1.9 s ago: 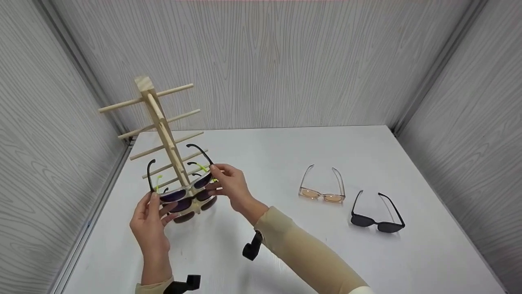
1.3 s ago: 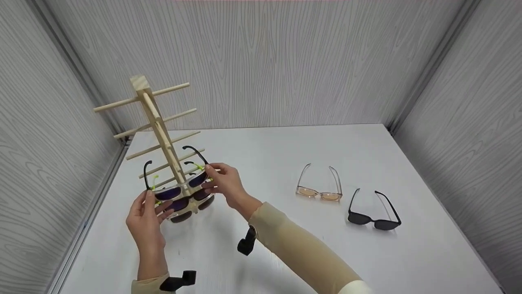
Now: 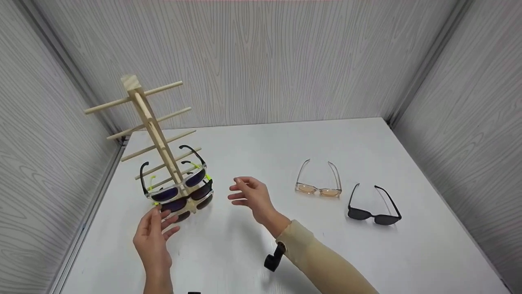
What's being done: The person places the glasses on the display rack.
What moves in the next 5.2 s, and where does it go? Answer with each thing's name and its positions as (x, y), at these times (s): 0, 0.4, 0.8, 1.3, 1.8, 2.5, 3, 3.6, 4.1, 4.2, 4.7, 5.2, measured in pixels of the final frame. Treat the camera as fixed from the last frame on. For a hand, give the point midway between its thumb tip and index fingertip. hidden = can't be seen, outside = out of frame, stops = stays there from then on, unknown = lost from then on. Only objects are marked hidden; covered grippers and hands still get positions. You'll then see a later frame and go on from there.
left hand: (157, 202) (166, 207) (184, 211) (202, 210) (226, 209) (250, 204) (261, 194) (271, 191) (281, 187) (282, 186) (287, 182) (289, 177)
right hand: (232, 176) (245, 181) (262, 183) (277, 187) (297, 193) (317, 196) (329, 198) (330, 199) (327, 196) (328, 195) (332, 190) (331, 186)

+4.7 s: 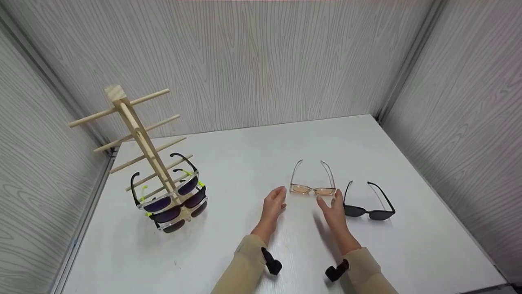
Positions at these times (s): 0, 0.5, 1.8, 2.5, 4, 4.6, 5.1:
orange-tinted glasses: (312, 189) (312, 189) (312, 190) (308, 190) (296, 195) (292, 200) (290, 203)
left hand: (281, 184) (283, 179) (288, 178) (284, 179) (270, 183) (264, 187) (261, 190)
right hand: (326, 189) (325, 185) (327, 183) (324, 184) (317, 185) (313, 188) (311, 190)

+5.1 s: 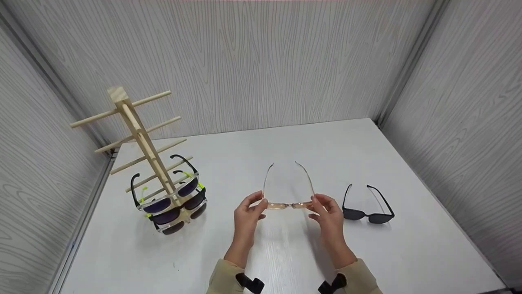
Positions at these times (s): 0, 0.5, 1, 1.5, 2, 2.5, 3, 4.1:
orange-tinted glasses: (290, 205) (284, 209) (278, 211) (270, 212) (263, 212) (256, 208) (248, 205) (220, 197)
left hand: (261, 192) (256, 197) (248, 200) (240, 203) (231, 205) (224, 203) (214, 201) (182, 198)
right hand: (311, 193) (307, 194) (300, 196) (292, 195) (284, 193) (277, 186) (270, 181) (242, 169)

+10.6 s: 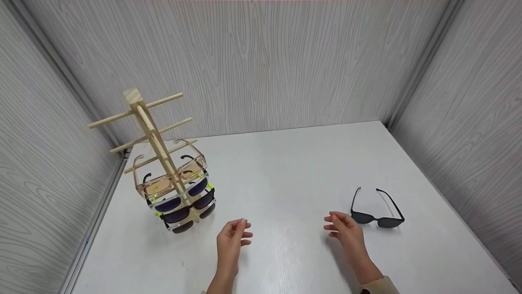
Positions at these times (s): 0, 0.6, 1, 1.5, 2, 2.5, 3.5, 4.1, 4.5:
left hand: (241, 215) (261, 211) (274, 210) (288, 210) (310, 210) (326, 207) (344, 203) (350, 206) (351, 205)
right hand: (328, 210) (343, 216) (360, 219) (385, 225) (403, 226) (409, 223) (400, 214) (393, 214) (395, 213)

